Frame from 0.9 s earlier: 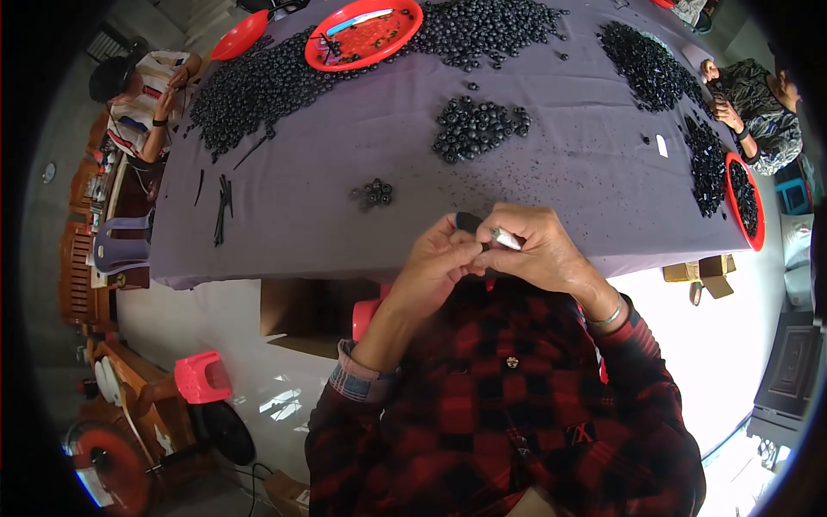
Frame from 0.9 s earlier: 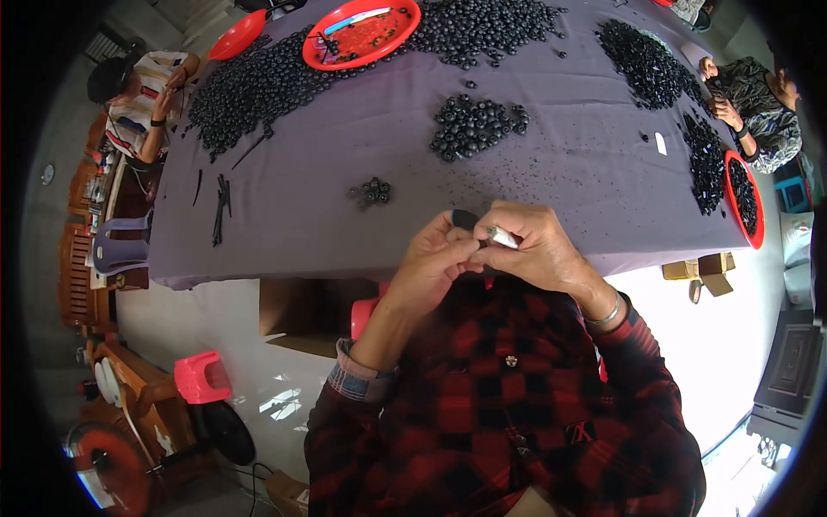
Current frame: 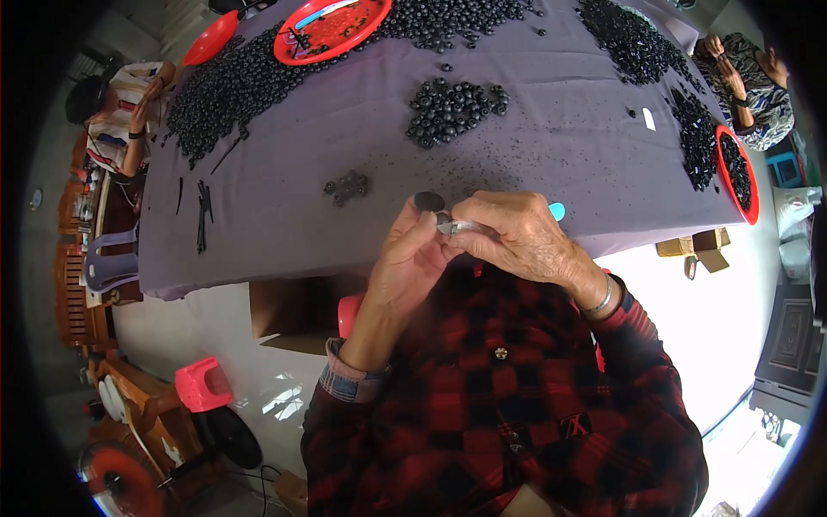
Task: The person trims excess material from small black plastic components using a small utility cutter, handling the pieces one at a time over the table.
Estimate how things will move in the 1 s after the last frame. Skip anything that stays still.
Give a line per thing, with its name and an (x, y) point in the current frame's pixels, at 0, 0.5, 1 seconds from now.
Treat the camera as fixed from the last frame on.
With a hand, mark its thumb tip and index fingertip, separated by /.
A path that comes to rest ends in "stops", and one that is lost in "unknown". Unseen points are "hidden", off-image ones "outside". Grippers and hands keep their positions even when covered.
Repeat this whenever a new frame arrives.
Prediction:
small silver utility cutter: (464, 227) (468, 234) (494, 176)
right hand: (459, 239)/(461, 221) (461, 246)/(464, 233) (494, 189)/(500, 187)

